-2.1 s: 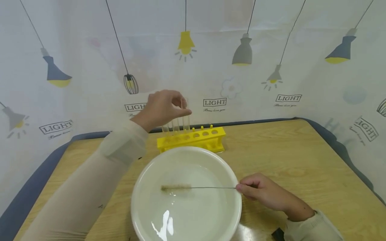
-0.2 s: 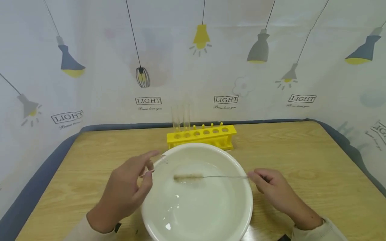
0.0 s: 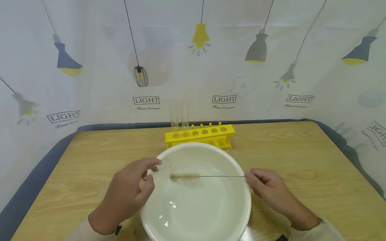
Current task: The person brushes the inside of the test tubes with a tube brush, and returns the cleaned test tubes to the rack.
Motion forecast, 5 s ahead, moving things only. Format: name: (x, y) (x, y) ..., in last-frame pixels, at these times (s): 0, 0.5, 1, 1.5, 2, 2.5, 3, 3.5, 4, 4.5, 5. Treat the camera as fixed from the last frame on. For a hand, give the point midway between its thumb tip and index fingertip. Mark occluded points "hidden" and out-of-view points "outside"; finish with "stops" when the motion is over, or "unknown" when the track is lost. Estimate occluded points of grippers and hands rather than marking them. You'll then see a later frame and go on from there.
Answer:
clear glass test tube: (142, 173) (137, 178) (135, 182) stops
wire tube brush with tan bristles: (217, 176) (221, 173) (224, 172) (229, 158) (228, 160) (227, 162) (224, 163) (224, 165) (218, 167) (215, 168) (213, 170)
left hand: (158, 166) (162, 166) (163, 169) (165, 170) (165, 169) (165, 169) (165, 170) (166, 171) stops
right hand: (246, 179) (254, 174) (265, 166) (275, 161) (275, 161) (274, 161) (271, 162) (268, 163) (262, 164) (259, 166) (257, 168)

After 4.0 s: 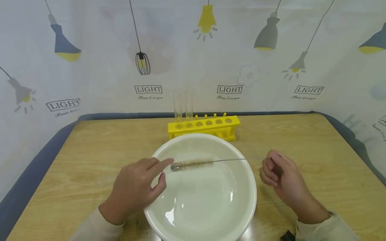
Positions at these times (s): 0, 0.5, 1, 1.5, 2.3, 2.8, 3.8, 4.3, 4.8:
clear glass test tube: (140, 173) (140, 173) (140, 174) (139, 174) (138, 175) (139, 178) (142, 179) (144, 180) (146, 180)
wire tube brush with tan bristles: (223, 160) (220, 162) (217, 163) (214, 164) (213, 167) (213, 169) (209, 172) (207, 174) (204, 175)
left hand: (170, 165) (170, 165) (170, 165) (170, 166) (171, 167) (173, 170) (176, 173) (178, 173) (180, 173)
right hand: (269, 158) (266, 160) (264, 163) (260, 167) (260, 168) (259, 169) (257, 172) (255, 172) (252, 173)

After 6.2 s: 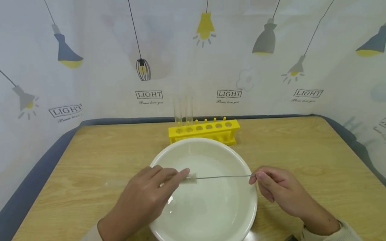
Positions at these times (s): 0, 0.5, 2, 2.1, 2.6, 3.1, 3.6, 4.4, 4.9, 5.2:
clear glass test tube: (150, 181) (158, 177) (165, 182) (165, 182) (165, 183) (165, 183) (168, 186) (168, 187) (167, 185) (166, 184)
wire tube brush with tan bristles: (201, 178) (199, 177) (182, 184) (182, 184) (179, 185) (179, 187) (181, 190) (183, 191) (185, 189) (187, 189)
left hand: (182, 174) (192, 172) (194, 177) (195, 178) (194, 178) (193, 177) (200, 184) (197, 187) (195, 185) (194, 184)
right hand: (252, 177) (251, 175) (229, 187) (228, 187) (224, 189) (225, 197) (236, 200) (240, 200) (243, 198) (245, 197)

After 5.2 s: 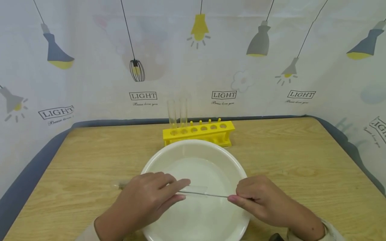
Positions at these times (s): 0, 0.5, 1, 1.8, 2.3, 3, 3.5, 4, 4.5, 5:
clear glass test tube: (160, 187) (157, 186) (154, 185) (150, 182) (146, 180) (142, 177) (141, 177) (140, 182) (138, 184) (134, 181)
wire tube brush with tan bristles: (181, 191) (186, 190) (189, 189) (198, 185) (200, 181) (206, 178) (209, 177) (209, 182) (215, 184) (221, 180)
left hand: (189, 187) (185, 185) (183, 184) (179, 180) (175, 177) (172, 174) (171, 174) (168, 178) (167, 181) (164, 177)
right hand: (239, 199) (245, 197) (246, 196) (255, 191) (257, 186) (264, 180) (266, 178) (267, 182) (272, 185) (277, 180)

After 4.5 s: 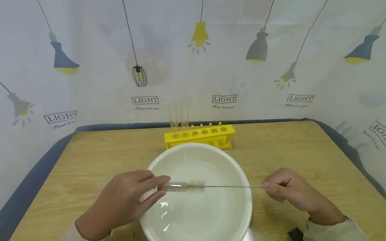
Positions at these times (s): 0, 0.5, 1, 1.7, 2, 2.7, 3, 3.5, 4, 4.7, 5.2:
wire tube brush with tan bristles: (215, 187) (222, 182) (224, 181) (224, 181) (223, 178) (219, 184) (215, 186) (211, 186) (207, 188) (203, 189) (202, 190)
right hand: (272, 187) (276, 182) (278, 182) (277, 179) (276, 178) (271, 185) (268, 188) (264, 188) (261, 192) (257, 194) (255, 196)

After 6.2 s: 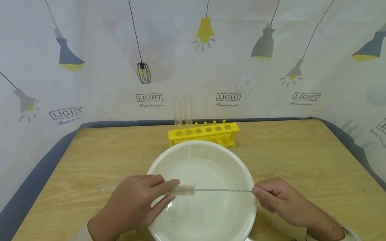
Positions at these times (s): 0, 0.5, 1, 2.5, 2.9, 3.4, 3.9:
clear glass test tube: (147, 190) (148, 191) (148, 192) (153, 195) (162, 194) (165, 197) (170, 205)
wire tube brush with tan bristles: (205, 190) (205, 191) (205, 192) (197, 197) (196, 195) (192, 197) (184, 205)
left hand: (179, 186) (180, 187) (180, 189) (185, 193) (194, 193) (196, 196) (201, 206)
right hand: (257, 195) (257, 194) (257, 195) (251, 203) (251, 202) (245, 205) (239, 215)

